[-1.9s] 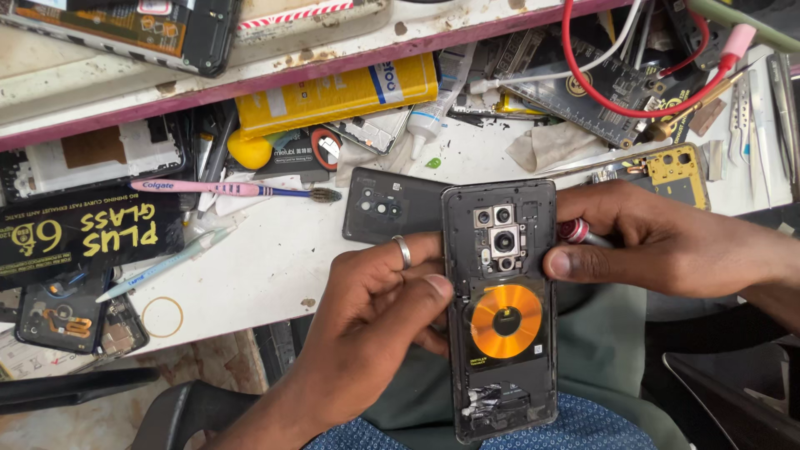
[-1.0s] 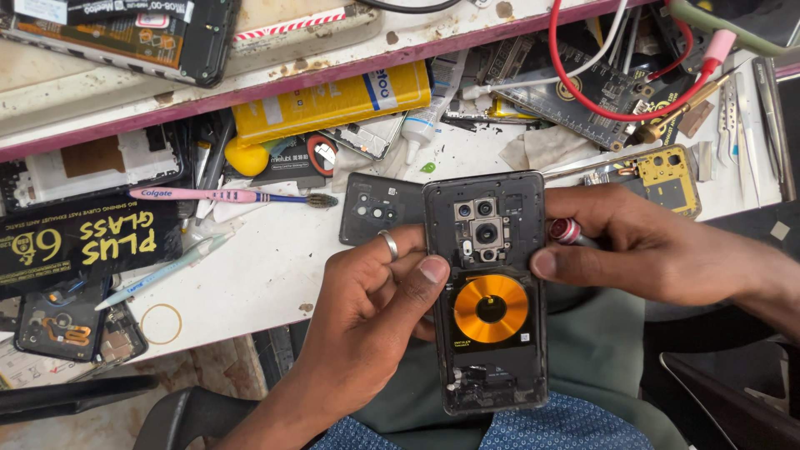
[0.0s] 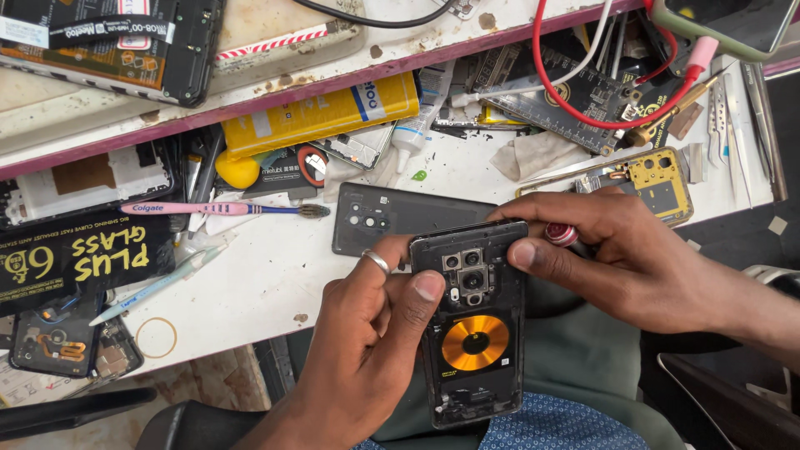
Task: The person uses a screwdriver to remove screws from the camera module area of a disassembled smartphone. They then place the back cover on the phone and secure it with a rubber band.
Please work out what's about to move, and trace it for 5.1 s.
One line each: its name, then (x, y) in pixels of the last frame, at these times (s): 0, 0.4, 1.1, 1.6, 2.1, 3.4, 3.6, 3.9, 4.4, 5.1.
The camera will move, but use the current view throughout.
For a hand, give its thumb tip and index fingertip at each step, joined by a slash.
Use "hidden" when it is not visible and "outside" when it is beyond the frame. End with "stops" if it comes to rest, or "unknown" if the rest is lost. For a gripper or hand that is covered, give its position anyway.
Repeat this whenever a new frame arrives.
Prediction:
opened black smartphone with copper charging coil: (472, 326) (480, 342) (473, 347) (468, 343) (465, 326) (470, 331) (465, 339) (437, 334) (390, 311) (392, 307)
silver precision screwdriver with red cap: (575, 244) (578, 238) (583, 227) (597, 211) (593, 227) (576, 251) (570, 254) (574, 225) (577, 188) (514, 217)
left hand: (431, 278)/(443, 265) (450, 288)/(457, 270) (439, 284)/(445, 272) (425, 274)/(440, 261) (431, 285)/(435, 256) (424, 279)/(441, 253) (433, 293)/(451, 287) (387, 253)/(428, 260) (340, 215)/(424, 220) (359, 222)/(418, 242)
right hand: (522, 253)/(493, 231) (557, 208)/(518, 245) (523, 273)/(508, 245) (542, 217)/(520, 214) (524, 252)/(523, 251) (524, 280)/(523, 286) (515, 286)/(513, 294) (535, 223)/(541, 253) (557, 182)/(596, 155) (510, 223)/(513, 205)

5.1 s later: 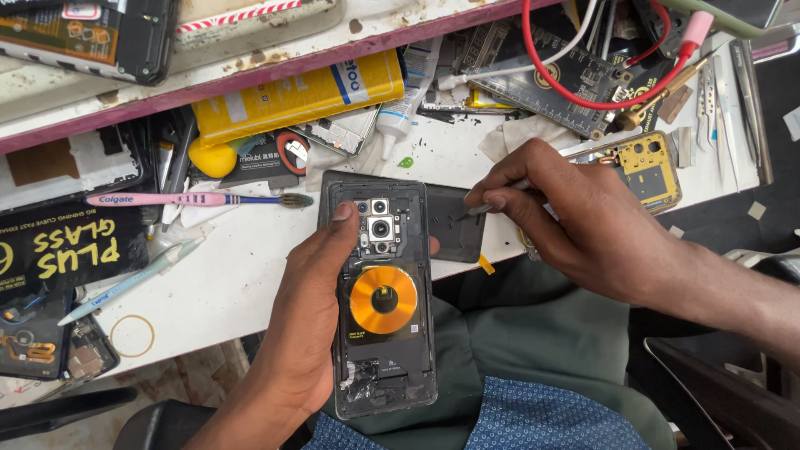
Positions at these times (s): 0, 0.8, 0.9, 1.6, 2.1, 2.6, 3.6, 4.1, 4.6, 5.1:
opened black smartphone with copper charging coil: (381, 294) (400, 300) (402, 301) (405, 304) (408, 317) (412, 328) (406, 327) (392, 308) stops
silver precision screwdriver with red cap: (506, 200) (552, 157) (551, 160) (537, 175) (524, 220) (516, 226) (523, 215) (530, 201) (509, 207) (529, 183)
left hand: (345, 207)/(407, 226) (371, 217)/(427, 235) (373, 217)/(431, 237) (381, 218)/(435, 238) (394, 229)/(441, 252) (396, 235)/(444, 260) (396, 227)/(447, 264) (369, 217)/(428, 249) (366, 216)/(425, 247) (372, 216)/(433, 245)
right hand: (502, 206)/(506, 187) (556, 152)/(569, 134) (557, 150)/(569, 126) (546, 163)/(552, 144) (505, 241)/(523, 188) (509, 262)/(491, 209) (503, 252)/(505, 207) (507, 227)/(520, 196) (494, 232)/(509, 204) (522, 195)/(548, 161)

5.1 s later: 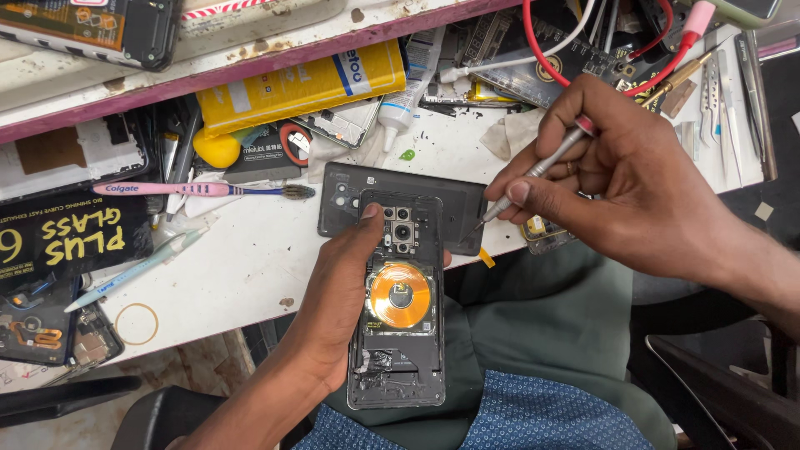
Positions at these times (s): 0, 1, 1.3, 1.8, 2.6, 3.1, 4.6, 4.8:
opened black smartphone with copper charging coil: (398, 296) (403, 300) (403, 299) (405, 299) (403, 298) (404, 297) (421, 308) (419, 312)
silver precision screwdriver with red cap: (534, 172) (513, 199) (513, 200) (514, 242) (519, 228) (514, 235) hidden hidden
left hand: (376, 206)/(436, 236) (380, 209)/(440, 235) (378, 207)/(441, 232) (378, 207)/(437, 236) (374, 204)/(439, 234) (374, 203)/(439, 238) (385, 216)/(452, 255) (384, 218)/(447, 248)
right hand: (526, 184)/(553, 150) (510, 207)/(529, 175) (511, 207)/(529, 177) (508, 264)/(529, 236) (525, 256)/(541, 224) (518, 264)/(532, 234) (507, 313)/(469, 263) (483, 329)/(500, 260)

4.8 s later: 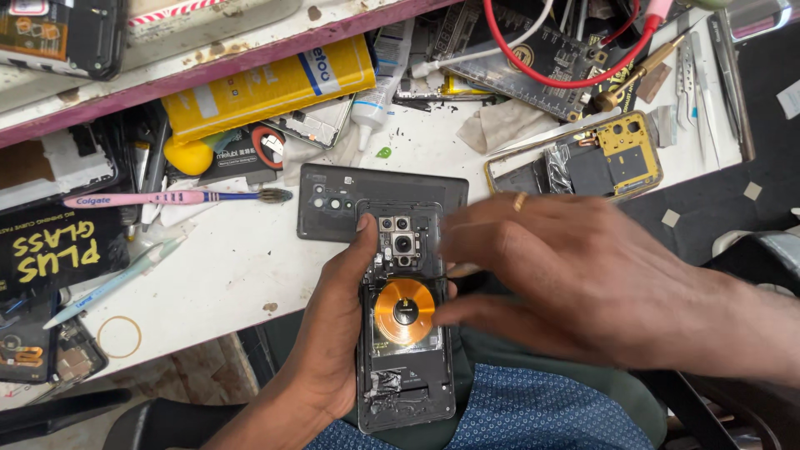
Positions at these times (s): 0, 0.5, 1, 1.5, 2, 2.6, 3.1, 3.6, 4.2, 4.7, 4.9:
opened black smartphone with copper charging coil: (402, 311) (372, 292) (368, 293) (368, 293) (374, 294) (405, 313) (418, 328) stops
silver precision screwdriver with red cap: hidden (512, 196) (487, 193) (486, 186) (498, 168) (516, 144) (511, 147) (510, 148) (508, 149) (483, 222) (488, 209)
left hand: (363, 218)/(430, 246) (336, 203)/(398, 237) (329, 200)/(397, 233) (330, 201)/(398, 237) (335, 200)/(409, 236) (380, 227)/(453, 248) (403, 239)/(471, 257) (404, 240)/(470, 256) (405, 239)/(471, 259) (416, 247)/(461, 265) (413, 246)/(457, 261)
right hand: (464, 328)/(477, 258) (497, 217)/(523, 183) (482, 214)/(494, 188) (484, 209)/(490, 176) (505, 173)/(525, 145) (527, 139)/(544, 112) (526, 135)/(545, 111) (524, 137)/(539, 113) (523, 143)/(539, 118) (488, 245)/(508, 213) (492, 230)/(517, 195)

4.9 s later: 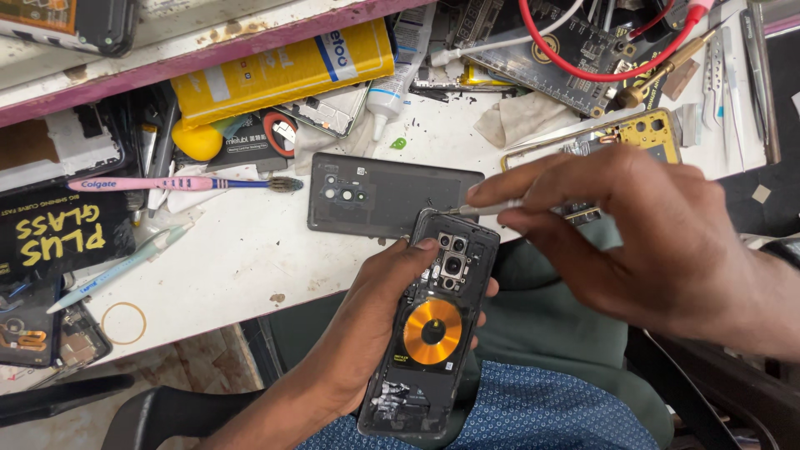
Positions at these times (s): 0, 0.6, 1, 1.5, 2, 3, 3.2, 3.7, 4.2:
opened black smartphone with copper charging coil: (432, 325) (427, 323) (430, 326) (441, 330) (449, 340) (453, 343) (440, 344) (418, 315) (423, 313)
silver precision screwdriver with red cap: (510, 205) (523, 250) (516, 250) (484, 254) (488, 236) hidden hidden (534, 142) (515, 153)
left hand: (427, 240)/(470, 257) (424, 247)/(466, 265) (426, 253)/(470, 264) (440, 266)/(464, 254) (442, 266)/(455, 220) (450, 270)/(466, 240) (443, 266)/(456, 245) (417, 241)/(430, 211) (417, 235)/(430, 213)
right hand: (513, 227)/(544, 192) (540, 266)/(558, 280) (522, 259)/(561, 229) (501, 290)/(521, 257) (487, 266)/(511, 219) (487, 256)/(513, 230) (504, 255)/(516, 215) (521, 172)/(521, 139) (502, 185)/(501, 149)

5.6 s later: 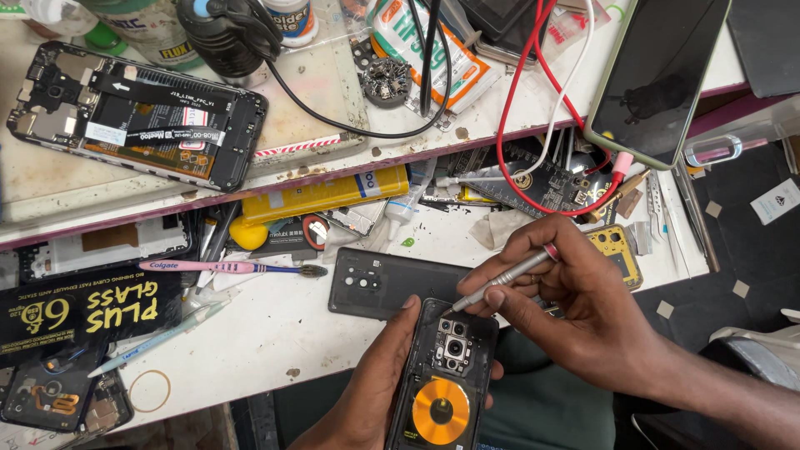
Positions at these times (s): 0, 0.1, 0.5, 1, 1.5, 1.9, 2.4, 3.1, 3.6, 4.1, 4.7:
opened black smartphone with copper charging coil: (442, 397) (444, 398) (443, 397) (443, 400) (442, 400) (443, 402) (453, 415) (455, 416) (454, 419) (381, 375) (388, 368)
silver precision screwdriver with red cap: (500, 280) (500, 281) (494, 283) (492, 286) (499, 286) (496, 295) hidden hidden (517, 322) (494, 272) (465, 285)
left hand: (409, 297)/(482, 325) (409, 298)/(486, 324) (414, 301)/(488, 322) (423, 324)/(481, 341) (422, 327)/(481, 336) (426, 335)/(478, 328) (455, 373)/(453, 326) (455, 368)/(461, 327) (456, 376)/(466, 330) (374, 317)/(397, 321) (385, 314)/(397, 312)
right hand: (502, 296)/(511, 259) (502, 295)/(509, 260) (497, 299)/(501, 262) (496, 300)/(498, 265) (501, 303)/(510, 264) (495, 317)/(497, 278) (501, 374)/(489, 343) (509, 386)/(495, 366) (471, 375)/(483, 348) (495, 284)/(501, 270) (474, 298)/(473, 282)

